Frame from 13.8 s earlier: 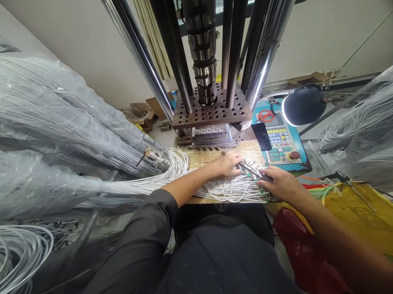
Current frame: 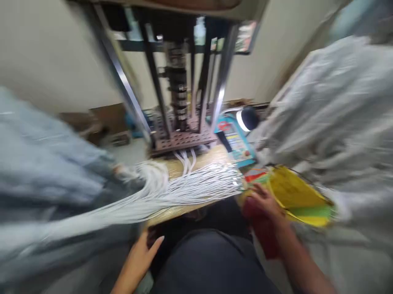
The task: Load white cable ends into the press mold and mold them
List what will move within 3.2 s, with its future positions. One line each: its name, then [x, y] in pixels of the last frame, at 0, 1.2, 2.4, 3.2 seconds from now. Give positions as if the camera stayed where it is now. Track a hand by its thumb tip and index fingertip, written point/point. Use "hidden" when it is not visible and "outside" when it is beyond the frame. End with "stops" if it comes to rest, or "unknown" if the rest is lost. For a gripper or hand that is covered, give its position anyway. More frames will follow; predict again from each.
white cables with green connector ends: [212, 176] [207, 165] [206, 160] [212, 164]
left hand: [160, 234]/[154, 228] [204, 167]/[203, 167] [207, 162]/[207, 163] [217, 166]/[210, 168]
right hand: [257, 192]/[255, 187] [229, 175]/[229, 166] [227, 175]/[228, 167] [219, 164]/[214, 148]

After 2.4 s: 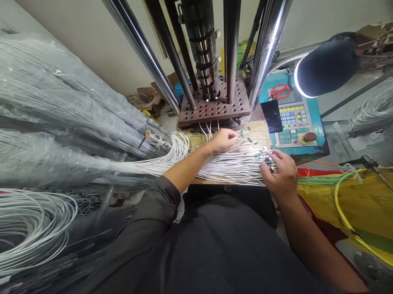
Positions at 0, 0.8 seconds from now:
left hand: [237, 142]/[238, 142] [245, 148]/[237, 149]
right hand: [262, 164]/[267, 153] [251, 147]/[251, 124]

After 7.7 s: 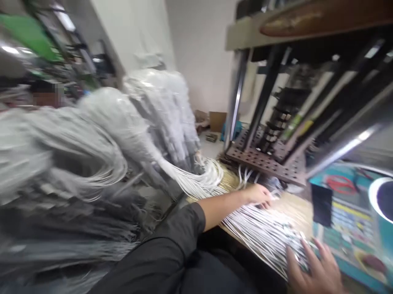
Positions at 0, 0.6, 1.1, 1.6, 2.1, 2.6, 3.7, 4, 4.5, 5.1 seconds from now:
metal connector holder bar: hidden hidden [282, 196] [287, 211] [289, 207] [287, 208] [285, 207] stops
white cables with green connector ends: [270, 200] [282, 218] [279, 209] [280, 215] [280, 220] [281, 220] [278, 213] [277, 215] [275, 212] [275, 212]
left hand: [278, 197]/[275, 199] [285, 222]/[276, 223] [284, 214]/[274, 214] [281, 215]/[273, 215] [283, 223]/[275, 222] [282, 223]/[276, 224] [277, 211]/[277, 213] [277, 213]/[278, 216] [276, 214]/[275, 217] [274, 213]/[273, 216]

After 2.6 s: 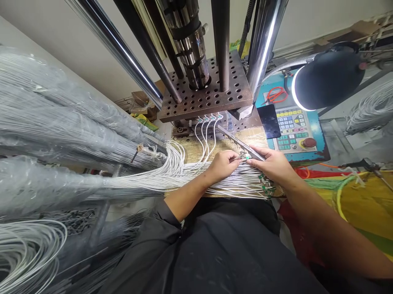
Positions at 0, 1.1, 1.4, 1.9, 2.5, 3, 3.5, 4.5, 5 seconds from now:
white cables with green connector ends: [241, 158] [237, 154] [237, 155] [235, 154] [235, 154] [235, 154] [234, 151] [230, 151] [231, 150]
left hand: [242, 160]/[239, 163] [235, 152]/[236, 154] [236, 154]/[238, 155] [235, 156]/[237, 158] [234, 156]/[236, 157] [234, 151]/[236, 151] [233, 147]/[234, 149] [230, 147]/[229, 152] [230, 144]/[231, 147]

